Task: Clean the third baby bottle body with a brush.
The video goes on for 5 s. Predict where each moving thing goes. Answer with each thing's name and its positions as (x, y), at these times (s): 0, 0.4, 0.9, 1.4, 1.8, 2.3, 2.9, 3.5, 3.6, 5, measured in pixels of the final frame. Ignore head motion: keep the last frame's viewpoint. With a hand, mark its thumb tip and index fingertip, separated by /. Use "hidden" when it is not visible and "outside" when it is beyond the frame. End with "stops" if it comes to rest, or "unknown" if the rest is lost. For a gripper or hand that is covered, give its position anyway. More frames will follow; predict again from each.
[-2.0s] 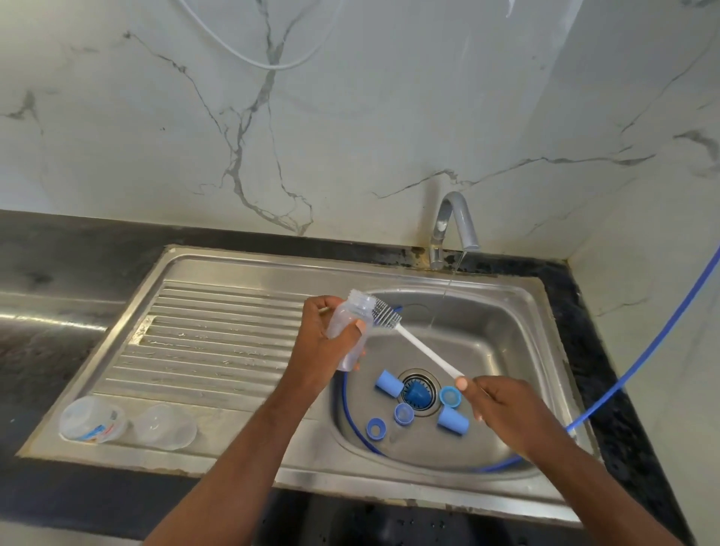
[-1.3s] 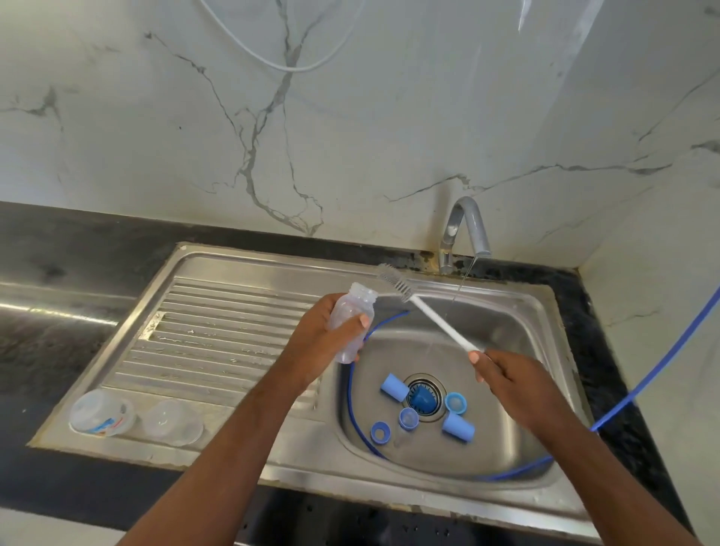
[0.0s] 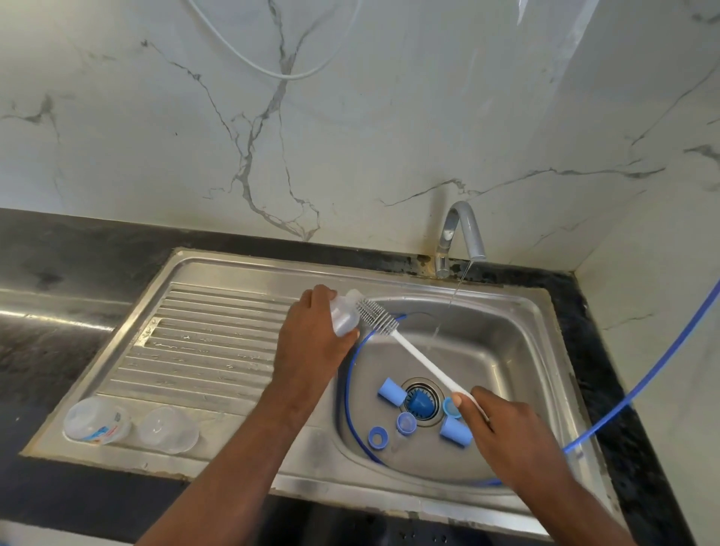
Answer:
small clear baby bottle: (344, 313) (364, 324) (341, 317) (342, 305) (365, 334) (368, 306) (377, 302) (372, 301) (371, 304) (387, 347)
white and grey bottle brush: (461, 394) (447, 374) (482, 373) (496, 386) (496, 385) (471, 405) (426, 393) (421, 414) (416, 412) (418, 435)
left hand: (359, 331)/(333, 299) (342, 336)/(348, 315) (358, 339)/(340, 296) (338, 297)/(328, 286) (364, 308)/(358, 317) (372, 267)/(356, 262) (368, 252)/(386, 280) (363, 257)/(385, 279) (357, 259)/(385, 280) (381, 289)/(394, 326)
right hand: (458, 396)/(483, 422) (445, 364)/(468, 407) (486, 373)/(519, 414) (499, 391)/(536, 425) (497, 397)/(521, 401) (474, 394)/(489, 450) (430, 392)/(444, 438) (425, 398)/(437, 459) (418, 401)/(428, 463) (416, 429)/(432, 481)

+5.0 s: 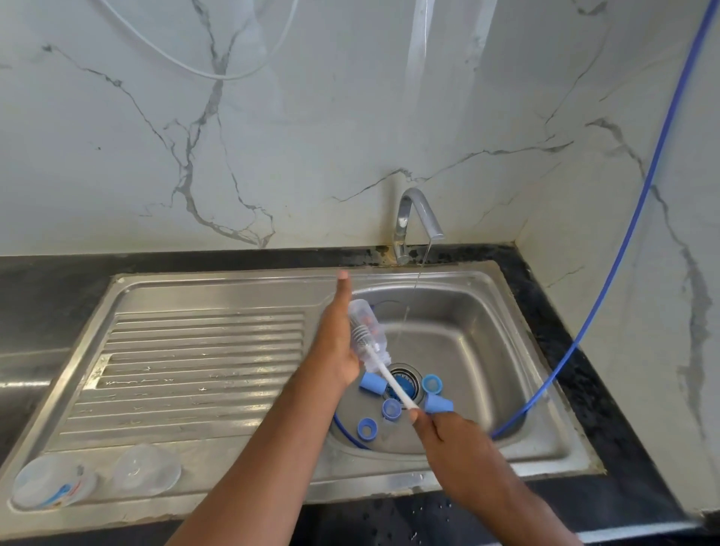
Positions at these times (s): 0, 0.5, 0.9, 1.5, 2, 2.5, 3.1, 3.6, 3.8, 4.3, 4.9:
small clear baby bottle: (368, 334) (361, 324) (358, 309) (360, 304) (348, 297) (344, 283) (343, 307) (336, 301) (325, 297) (320, 306) (457, 362)
white and grey bottle brush: (413, 410) (417, 397) (415, 374) (416, 370) (400, 374) (404, 363) (394, 384) (408, 384) (411, 392) (409, 394) (568, 446)
left hand: (353, 279)/(371, 314) (337, 289)/(363, 309) (331, 270)/(359, 288) (343, 265)/(362, 288) (325, 252)/(354, 279) (311, 259)/(332, 270) (316, 283)/(338, 300) (297, 270)/(325, 283) (283, 267)/(310, 276) (276, 278)/(306, 292) (457, 348)/(461, 353)
right hand: (411, 404)/(433, 449) (409, 395)/(431, 429) (415, 364)/(434, 408) (415, 363)/(440, 407) (396, 361)/(418, 405) (395, 357)/(413, 401) (391, 372)/(412, 413) (403, 379)/(431, 419) (404, 390)/(436, 427) (399, 385)/(426, 426) (563, 436)/(574, 452)

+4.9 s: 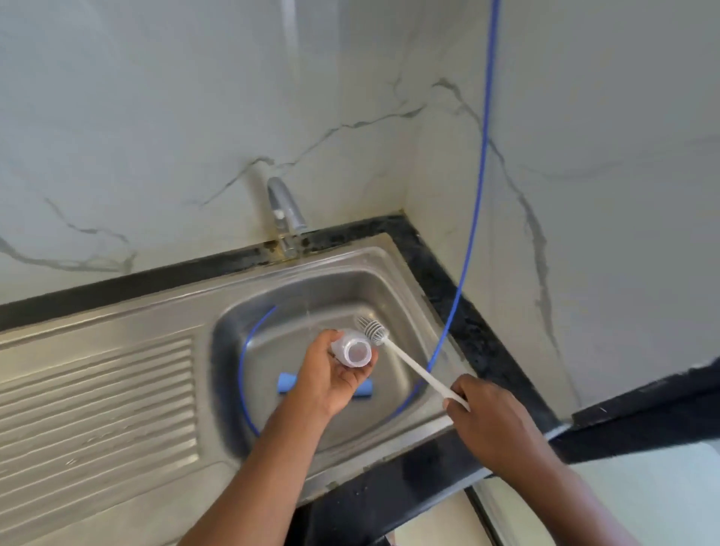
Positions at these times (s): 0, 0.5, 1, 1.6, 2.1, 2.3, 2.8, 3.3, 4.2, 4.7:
small clear baby bottle: (351, 349) (447, 359) (384, 363) (361, 359) (318, 298) (310, 294) (298, 298) (301, 287) (312, 286) (307, 281)
white and grey bottle brush: (459, 401) (546, 402) (474, 334) (474, 330) (470, 325) stops
left hand: (348, 335)/(355, 339) (447, 341)/(456, 352) (385, 343)/(386, 353) (358, 340)/(362, 350) (312, 290)/(311, 286) (303, 289)/(309, 286) (285, 287)/(293, 283) (283, 271)/(293, 273) (303, 276)/(311, 272) (294, 265)/(301, 261)
right hand: (446, 397)/(456, 410) (553, 401)/(550, 405) (476, 340)/(480, 328) (484, 329)/(491, 329) (332, 288)/(329, 294) (313, 278)/(307, 277) (306, 279)/(298, 276) (308, 266)/(295, 274) (308, 298)/(307, 267) (322, 278)/(312, 274)

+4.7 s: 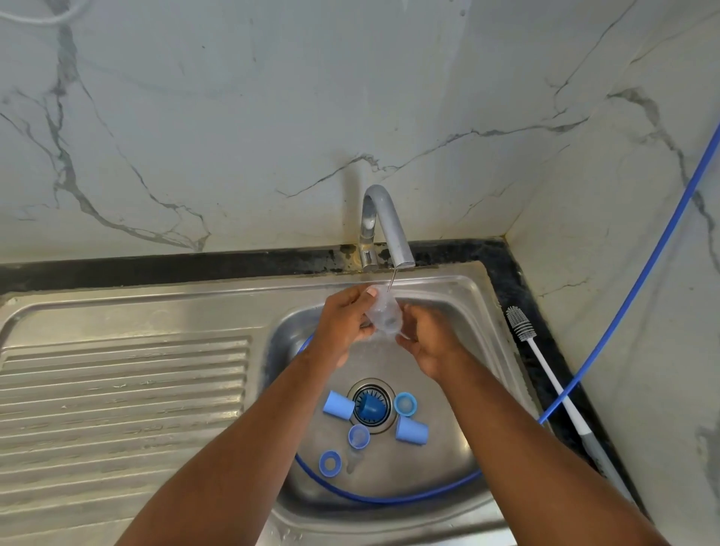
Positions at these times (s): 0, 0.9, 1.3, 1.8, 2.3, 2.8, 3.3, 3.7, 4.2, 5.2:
small clear baby bottle: (384, 312) (376, 341) (376, 330) (380, 325) (376, 328) (379, 339) (378, 333) (380, 300) (376, 298) (372, 312)
left hand: (374, 292)/(381, 288) (376, 347)/(372, 320) (368, 335)/(370, 314) (365, 331)/(370, 305) (357, 324)/(366, 307) (338, 315)/(344, 302) (336, 319)/(346, 317) (338, 325)/(350, 312) (344, 316)/(355, 314) (338, 306)/(346, 310)
right hand: (400, 311)/(389, 301) (368, 342)/(374, 319) (371, 335)/(378, 310) (371, 334)/(380, 303) (373, 334)/(380, 297) (371, 345)/(376, 309) (372, 332)/(379, 301) (374, 311)/(388, 282) (370, 312)/(384, 280) (369, 321)/(373, 283)

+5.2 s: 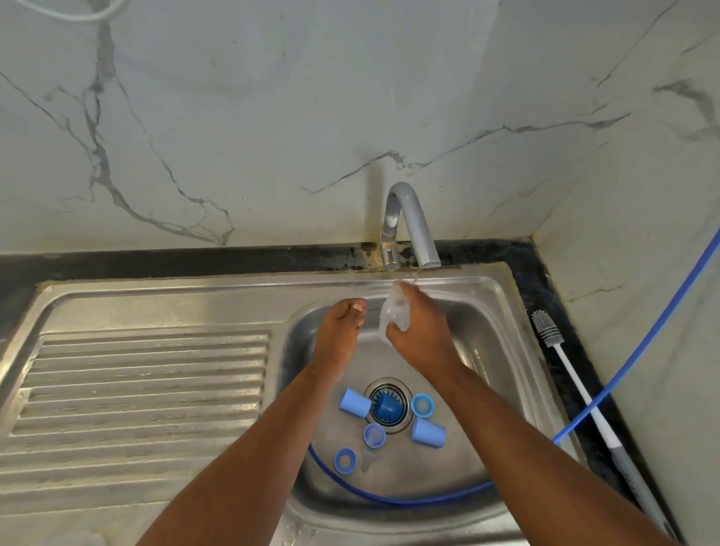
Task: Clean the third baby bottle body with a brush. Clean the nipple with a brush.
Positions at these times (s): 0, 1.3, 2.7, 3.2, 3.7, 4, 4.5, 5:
small clear baby bottle: (395, 314) (404, 324) (355, 403) outside outside stops
left hand: (360, 307)/(368, 311) (377, 338)/(371, 320) (364, 424)/(336, 360) outside outside outside (343, 461)/(356, 475) (374, 409)/(380, 412)
right hand: (392, 323)/(397, 284) (401, 326)/(406, 287) (355, 438)/(361, 407) outside/(157, 538) outside/(164, 529) outside/(216, 509) (430, 434)/(415, 428) (440, 409)/(424, 401)

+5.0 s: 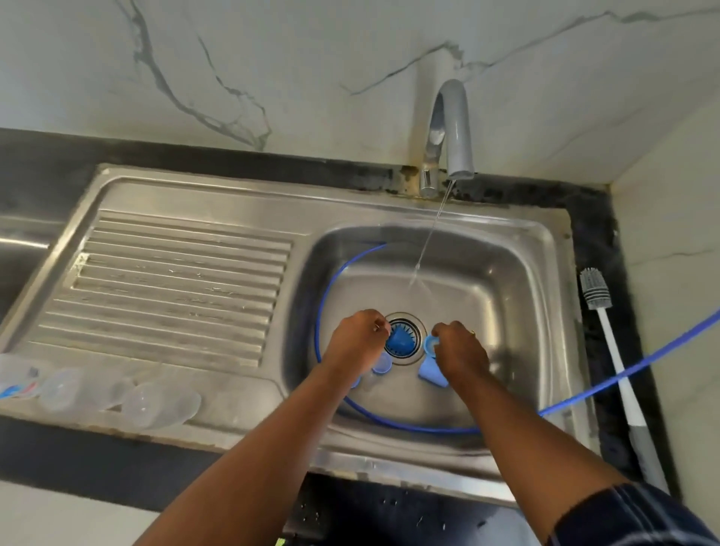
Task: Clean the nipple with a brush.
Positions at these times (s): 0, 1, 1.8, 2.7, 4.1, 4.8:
left hand: (380, 329)/(385, 334) (402, 331)/(401, 339) (421, 250)/(420, 242) (424, 254)/(426, 245) (424, 226)/(428, 231) (416, 235)/(418, 229)
right hand: (449, 347)/(436, 338) (446, 335)/(452, 341) (414, 252)/(421, 236) (429, 247)/(435, 243) (432, 233)/(434, 236) (423, 234)/(424, 227)

